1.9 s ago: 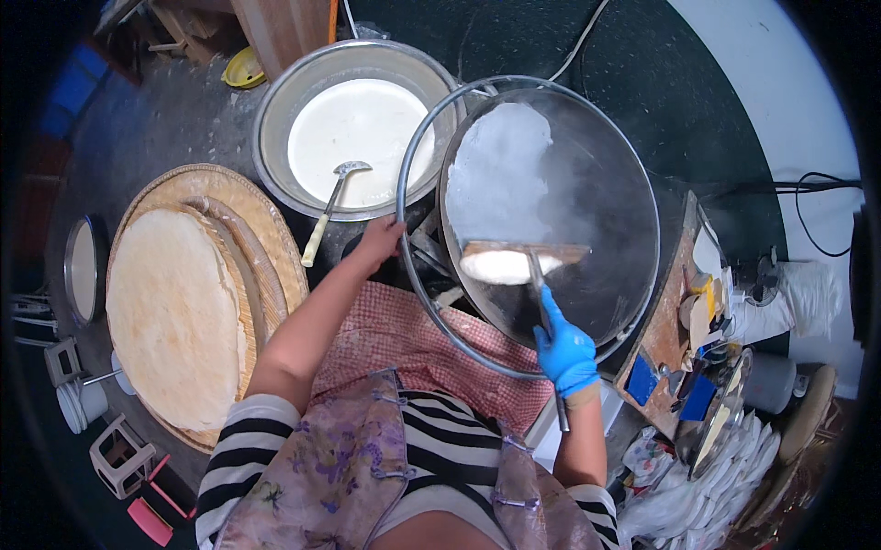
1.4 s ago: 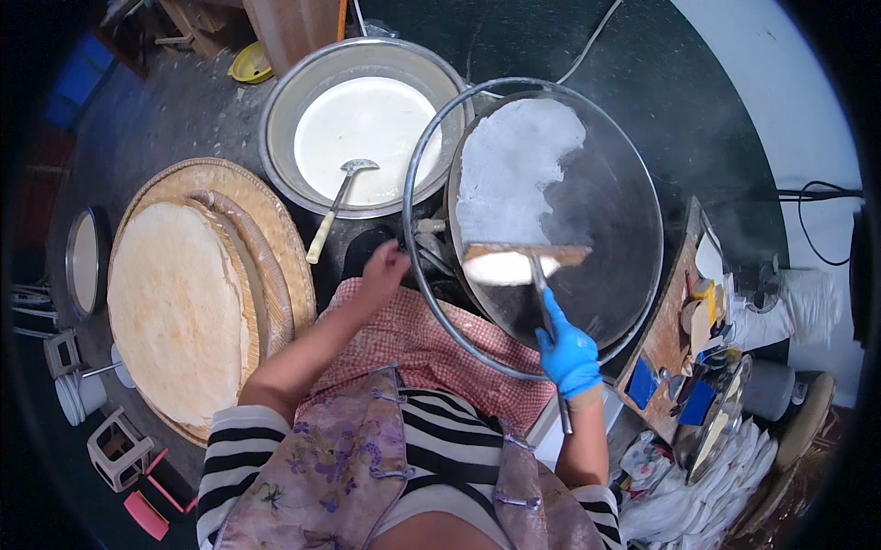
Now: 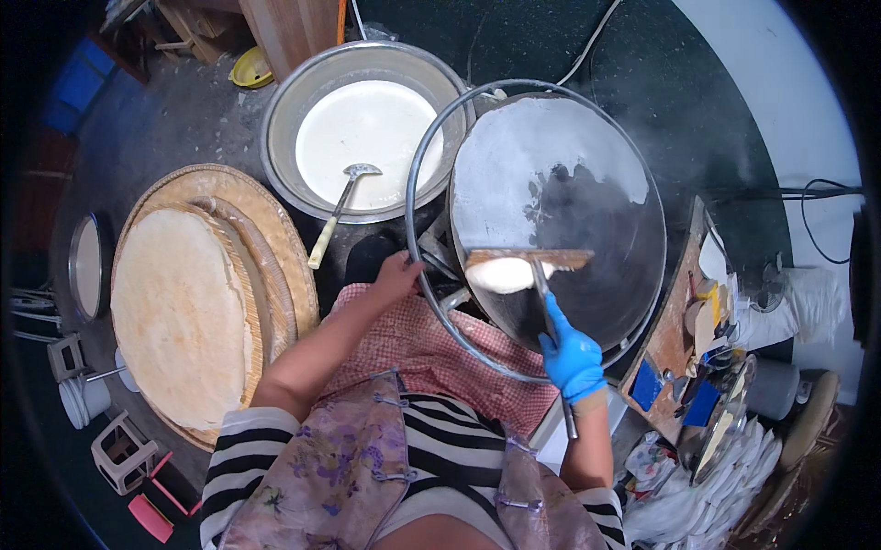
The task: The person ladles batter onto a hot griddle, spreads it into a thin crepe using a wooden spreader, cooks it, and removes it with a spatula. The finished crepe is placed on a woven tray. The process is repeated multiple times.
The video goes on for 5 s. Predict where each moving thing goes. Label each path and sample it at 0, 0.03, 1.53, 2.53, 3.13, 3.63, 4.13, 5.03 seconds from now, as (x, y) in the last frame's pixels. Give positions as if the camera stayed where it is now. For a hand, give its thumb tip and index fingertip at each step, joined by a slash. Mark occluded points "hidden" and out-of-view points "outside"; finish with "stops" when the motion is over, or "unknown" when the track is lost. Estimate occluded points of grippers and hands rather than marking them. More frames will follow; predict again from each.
wooden T-shaped spreader with metal handle: (538, 274) (544, 277) (527, 237) (511, 223) (512, 220) (494, 178) (561, 189) (575, 253)
left hand: (421, 264)/(421, 267) (420, 258)/(420, 262) (430, 295)/(426, 288) (436, 293)/(434, 295) (410, 233)/(409, 233) (416, 247)/(418, 253) (423, 290)/(423, 296) (410, 239)/(412, 243)
right hand: (539, 329)/(547, 282) (546, 332)/(554, 286) (535, 304)/(543, 260) (521, 287)/(528, 244) (525, 284)/(528, 239) (531, 234)/(524, 196) (607, 230)/(594, 203) (608, 309)/(603, 280)

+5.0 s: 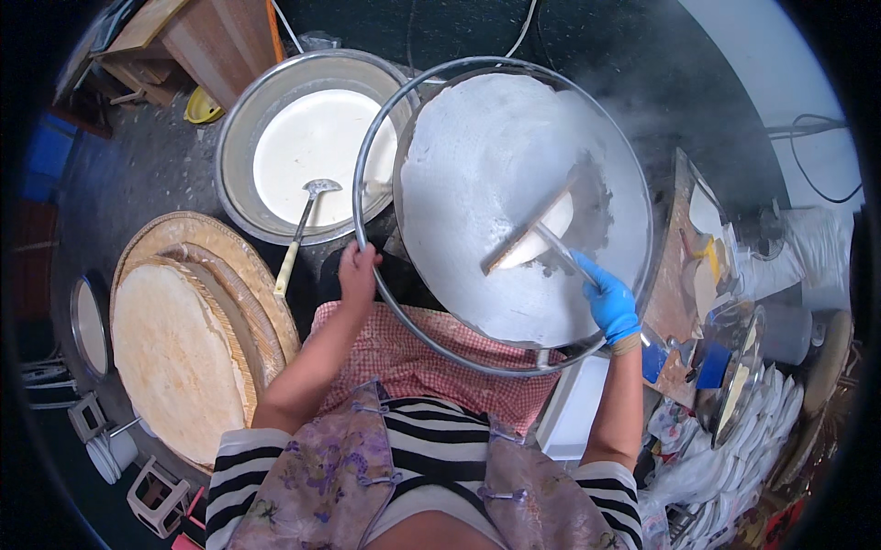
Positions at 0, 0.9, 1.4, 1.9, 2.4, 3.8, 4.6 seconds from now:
wooden T-shaped spreader with metal handle: (546, 234) (506, 191) (532, 216) (527, 249) (536, 234) (541, 265) (427, 267)
blue scraper with metal blade: (651, 360) (651, 360) (651, 360) (651, 360) (651, 360) (651, 360) (641, 346)
left hand: (371, 250)/(375, 253) (409, 307)/(414, 314) (408, 306)/(414, 311) (414, 313)/(419, 317) (414, 313)/(419, 318) (462, 335)/(458, 338) (434, 320)/(440, 307)
right hand: (591, 288)/(581, 258) (549, 249)/(538, 217) (581, 266)/(572, 238) (538, 318)/(543, 287) (545, 305)/(553, 276) (550, 321)/(553, 300) (637, 357)/(628, 356)

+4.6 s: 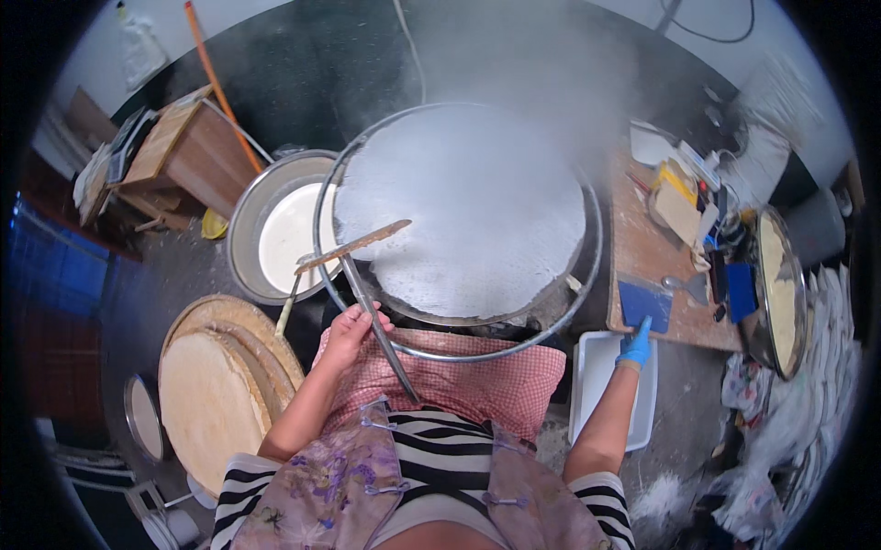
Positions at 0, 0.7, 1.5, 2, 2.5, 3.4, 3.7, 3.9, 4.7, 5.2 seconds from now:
wooden T-shaped spreader with metal handle: (354, 272) (324, 289) (286, 287) (285, 289) (284, 279) (323, 239) (285, 241) (284, 254) (288, 250) (409, 230)
blue scraper with metal blade: (644, 305) (647, 313) (401, 164) (371, 176) (362, 171) (385, 243) (377, 179) (362, 193) (331, 237) (438, 247)
left hand: (370, 312)/(379, 305) (343, 327)/(355, 316) (287, 310)/(307, 308) (282, 310)/(303, 308) (282, 300)/(303, 299) (312, 269)/(335, 283) (283, 269)/(307, 275) (282, 284)/(305, 289) (288, 285)/(309, 285) (395, 274)/(414, 282)
right hand: (646, 318)/(642, 324) (642, 317)/(642, 315) (432, 176)/(414, 155) (396, 178)/(386, 166) (395, 180)/(378, 163) (408, 232)/(404, 218) (409, 191)/(396, 175) (390, 200)/(376, 190) (382, 246)/(347, 229) (510, 270)/(468, 239)

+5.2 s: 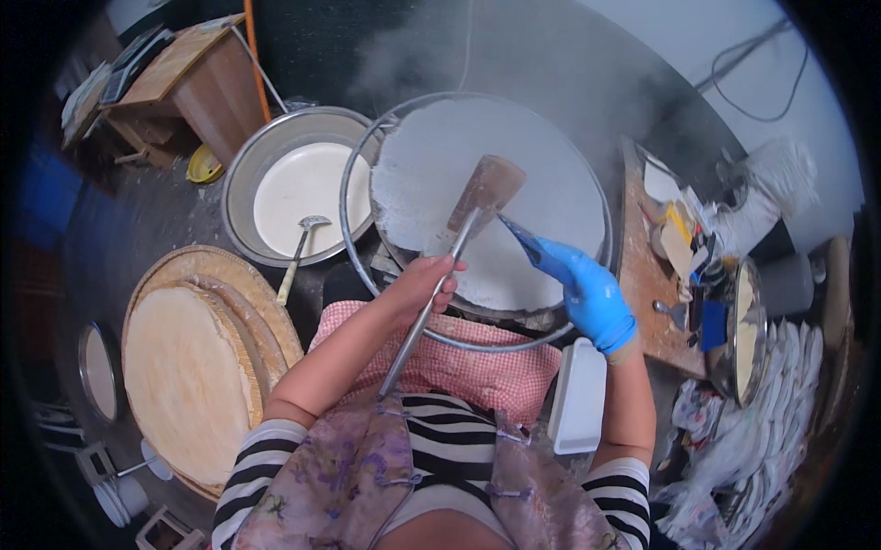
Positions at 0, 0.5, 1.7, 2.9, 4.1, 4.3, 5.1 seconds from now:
wooden T-shaped spreader with metal handle: (472, 217) (545, 222) (392, 238) (357, 216) (467, 293) (417, 322) (363, 306)
blue scraper with metal blade: (527, 245) (526, 281) (506, 336) (496, 232) (507, 330) (506, 352) (486, 329)
left hand: (452, 258)/(465, 269) (454, 249)/(470, 257) (362, 267)/(385, 269) (347, 275)/(367, 276) (412, 307)/(425, 326) (385, 337)/(395, 356) (352, 330)/(373, 344)
right hand: (573, 277)/(548, 242) (552, 302)/(539, 280) (534, 340)/(512, 323) (510, 241)/(503, 225) (504, 364)/(521, 331) (512, 372)/(539, 330) (495, 331)/(504, 300)

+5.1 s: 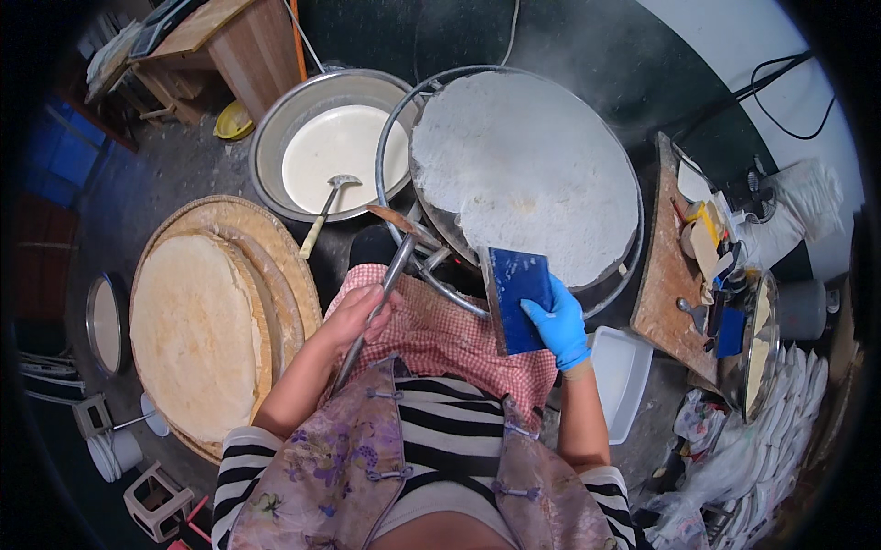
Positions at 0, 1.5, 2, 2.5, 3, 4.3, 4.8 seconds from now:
wooden T-shaped spreader with metal handle: (406, 247) (609, 377) stops
blue scraper with metal blade: (518, 300) (595, 392) (583, 264) (601, 224) (524, 247) (421, 230) (413, 207)
left hand: (380, 284)/(399, 302) (442, 338)/(434, 334) (443, 337)/(431, 335) (407, 278)/(411, 278) (388, 195)/(391, 203) (398, 217)/(399, 220) (452, 288)/(457, 288)
right hand: (527, 302)/(538, 272) (604, 400)/(589, 388) (597, 279)/(597, 262) (603, 226)/(608, 222) (538, 278)/(536, 252) (449, 259)/(440, 231) (439, 232)/(430, 209)

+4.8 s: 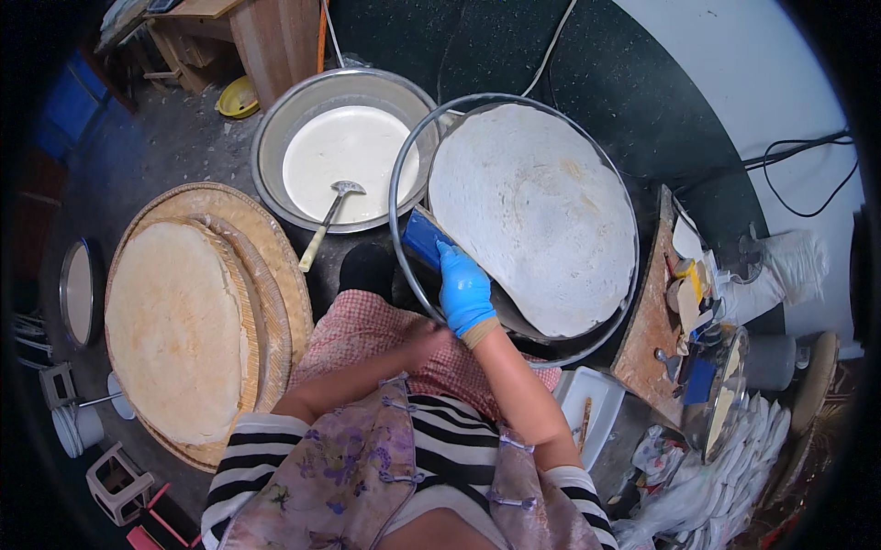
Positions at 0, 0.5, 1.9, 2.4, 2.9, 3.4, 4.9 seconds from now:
blue scraper with metal blade: (427, 238) (430, 214) (458, 191) (483, 180) (499, 163) (509, 161) (510, 313)
large thin crepe: (534, 216) (539, 217) (549, 207) (557, 200) (572, 209) (575, 206) (539, 210)
left hand: (449, 318)/(452, 318) (442, 315)/(445, 324) (401, 239)/(406, 250) (408, 256)/(411, 264) (461, 350)/(463, 353) (436, 339)/(439, 346) (412, 304)/(406, 282)
right hand: (450, 268)/(444, 243) (452, 239)/(446, 217) (478, 213)/(472, 196) (505, 196)/(504, 172) (516, 172)/(521, 159) (523, 175)/(525, 166) (517, 327)/(525, 299)

